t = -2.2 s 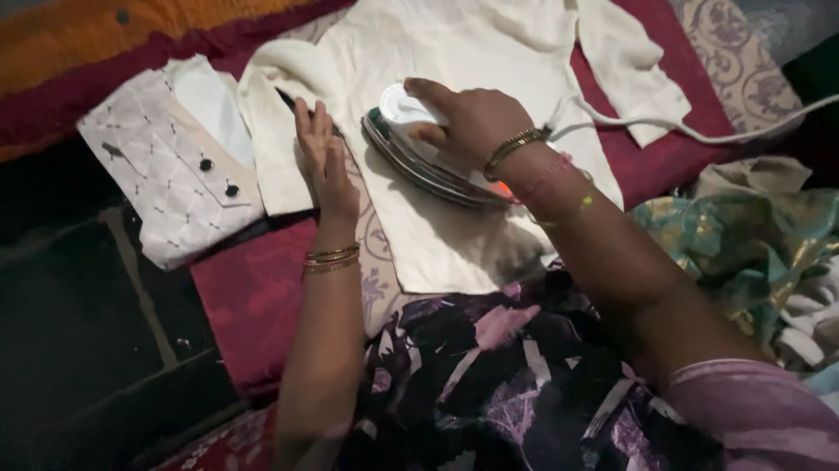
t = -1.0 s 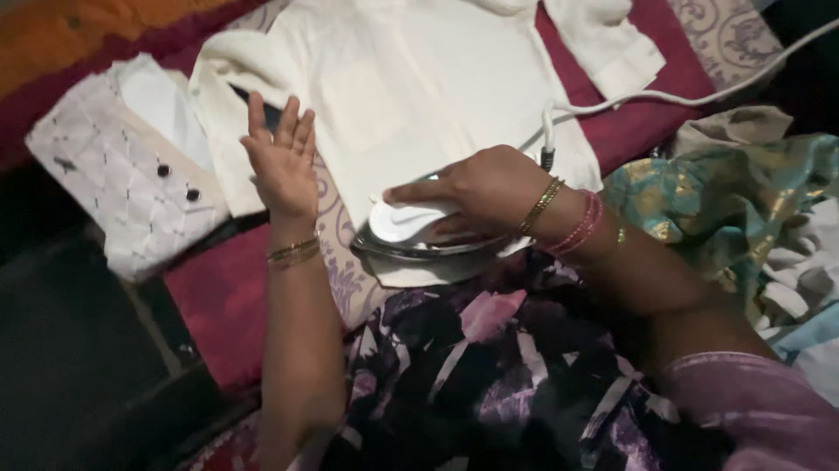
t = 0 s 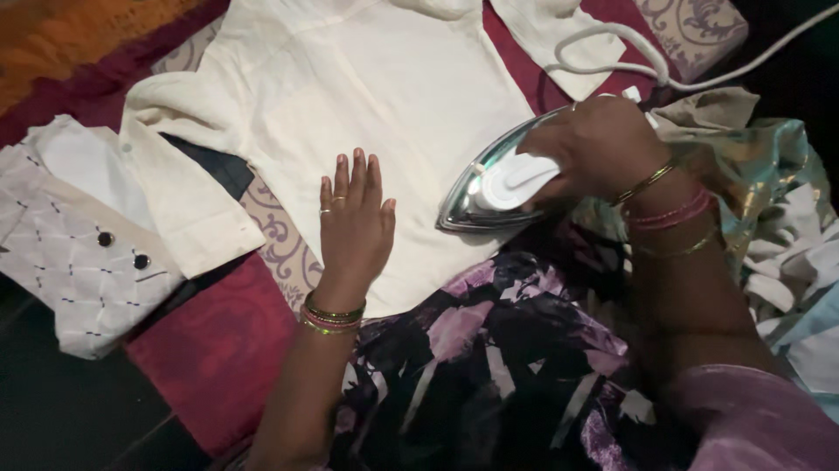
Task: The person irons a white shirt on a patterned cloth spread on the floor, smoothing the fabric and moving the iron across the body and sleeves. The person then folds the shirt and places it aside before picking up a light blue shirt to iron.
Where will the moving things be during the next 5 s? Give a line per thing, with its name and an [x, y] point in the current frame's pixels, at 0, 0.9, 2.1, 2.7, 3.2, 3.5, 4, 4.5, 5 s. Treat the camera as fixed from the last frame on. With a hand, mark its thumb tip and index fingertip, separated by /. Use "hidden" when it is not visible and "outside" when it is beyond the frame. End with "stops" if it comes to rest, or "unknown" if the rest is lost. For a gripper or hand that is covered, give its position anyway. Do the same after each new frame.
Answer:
white electric iron: [531, 177] [572, 137] [599, 175] [672, 90] outside outside outside outside outside
left hand: [391, 203]/[371, 158] [413, 206]/[375, 157] [405, 206]/[378, 161] [407, 208]/[379, 162] [405, 220]/[376, 175] [404, 223]/[376, 178] [406, 224]/[378, 178] [407, 223]/[395, 178] [409, 222]/[395, 175]
right hand: [531, 201]/[528, 151] [560, 142]/[563, 100] [561, 148]/[551, 145] [665, 77]/[674, 34] outside outside outside outside outside

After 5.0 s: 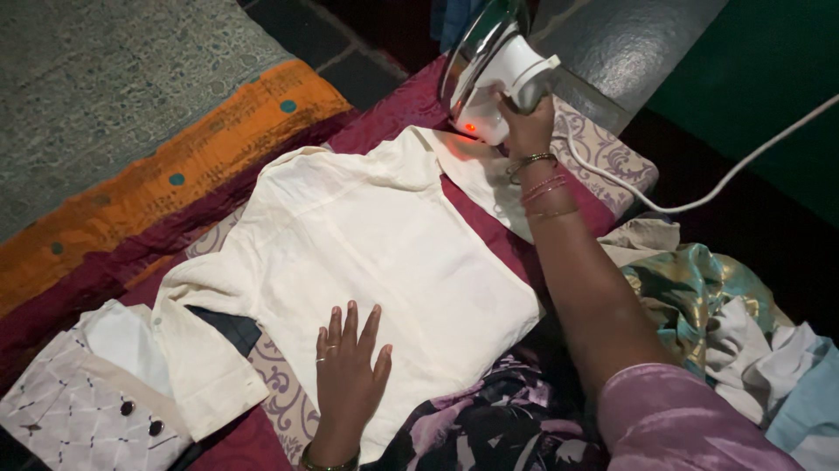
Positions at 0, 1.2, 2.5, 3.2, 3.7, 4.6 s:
white electric iron: [493, 76] [472, 132] stops
white long-sleeved shirt: [374, 268] [332, 245] [321, 233] [322, 233] [327, 227] [327, 240]
left hand: [389, 345]/[375, 303] [162, 223]/[177, 221] [294, 328]/[265, 314] [413, 311]/[402, 294] [397, 270]/[396, 249] [326, 365]/[319, 350]
right hand: [498, 97]/[521, 83] [422, 132]/[426, 131] [447, 200]/[442, 185] [453, 209]/[450, 192] [453, 197]/[443, 190] [465, 230]/[472, 215]

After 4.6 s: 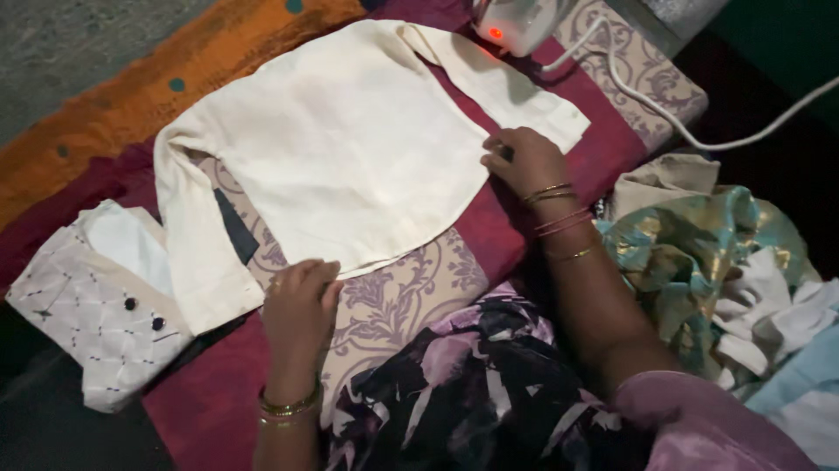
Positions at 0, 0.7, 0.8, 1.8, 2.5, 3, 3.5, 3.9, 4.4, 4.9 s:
white electric iron: [516, 22] [479, 34] [472, 36] [351, 249] [311, 266] [378, 249] [484, 193] [492, 204] [514, 201] [565, 180]
left hand: [342, 282]/[335, 267] [321, 291]/[320, 280] [318, 284]/[311, 273] [295, 278]/[280, 265] [269, 282]/[253, 278] [320, 284]/[293, 270] [322, 285]/[293, 267] [365, 267]/[347, 237] [408, 225]/[381, 184] [408, 225]/[380, 184]

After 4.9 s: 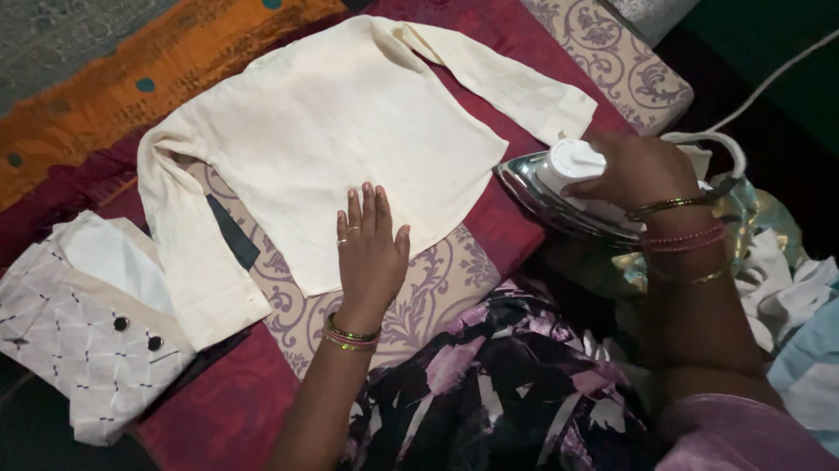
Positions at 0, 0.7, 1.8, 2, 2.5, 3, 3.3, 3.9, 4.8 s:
white electric iron: [583, 186] outside outside outside outside outside outside outside outside
left hand: [406, 229]/[376, 189] [410, 239]/[389, 197] [416, 240]/[398, 201] [417, 239]/[399, 200] [417, 241]/[400, 200] [422, 245]/[401, 202] unknown
right hand: [568, 196]/[585, 141] [629, 14]/outside outside outside outside outside outside [601, 11]/outside [469, 145]/[481, 146]

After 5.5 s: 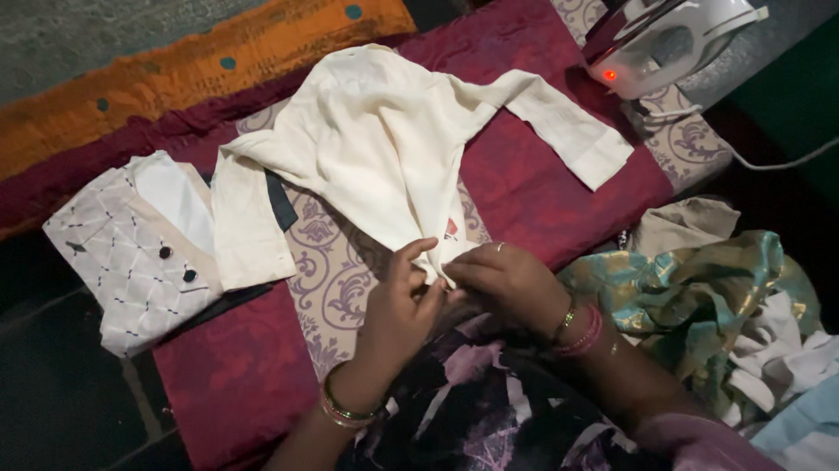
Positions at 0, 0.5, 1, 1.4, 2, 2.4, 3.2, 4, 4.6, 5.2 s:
white long-sleeved shirt: [387, 150] [403, 163] [425, 175] [460, 191] [488, 207] [452, 187] outside [422, 197] [414, 202] [415, 181]
left hand: [440, 282]/[427, 238] [348, 225]/[337, 221] [385, 87]/[363, 64] [415, 120]/[427, 106] [432, 174]/[444, 153] [286, 143]/[282, 106] outside [351, 271]/[327, 250] [361, 274]/[332, 242] [365, 272]/[347, 255]
right hand: [456, 296]/[448, 267] [494, 303]/[488, 293] [554, 344]/[537, 338] [571, 344]/[556, 340] [690, 243]/[674, 242] [747, 170]/[719, 182] [668, 1]/outside [566, 194]/[558, 168] [449, 35]/[451, 29] [544, 5]/[532, 28]

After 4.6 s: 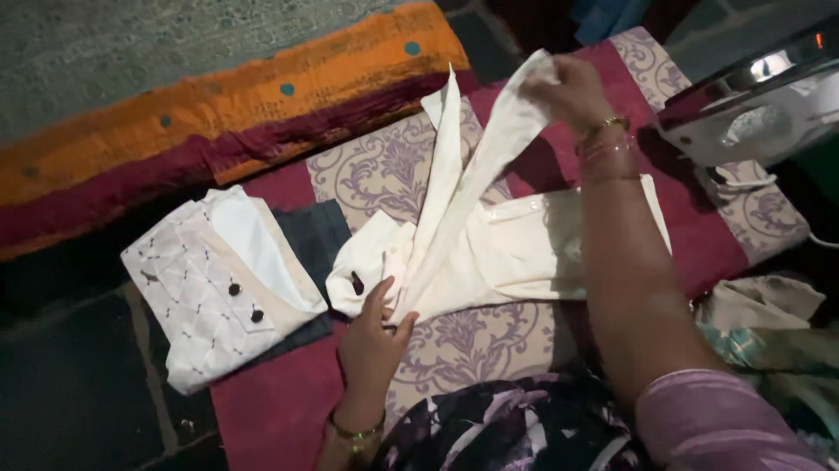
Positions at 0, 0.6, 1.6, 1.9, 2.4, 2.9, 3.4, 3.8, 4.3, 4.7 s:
white long-sleeved shirt: [472, 249] [481, 230] [479, 247] [478, 249] [474, 249] [503, 239] [498, 240] [492, 238] [490, 238] [543, 338]
left hand: [415, 319]/[390, 283] [420, 317]/[404, 299] [410, 316]/[401, 315] [407, 316]/[397, 313] [407, 316]/[397, 295] [408, 310]/[391, 310] [410, 303]/[390, 308] [413, 304]/[393, 304] [412, 303]/[398, 291] [396, 340]/[403, 323]
right hand: [526, 88]/[528, 82] [640, 75]/[623, 95] [482, 131]/[485, 129] [535, 135]/[515, 109] [542, 68]/[536, 65] [646, 194]/[637, 189] [622, 218]/[622, 211] [600, 222]/[625, 212] [596, 223]/[629, 201] outside

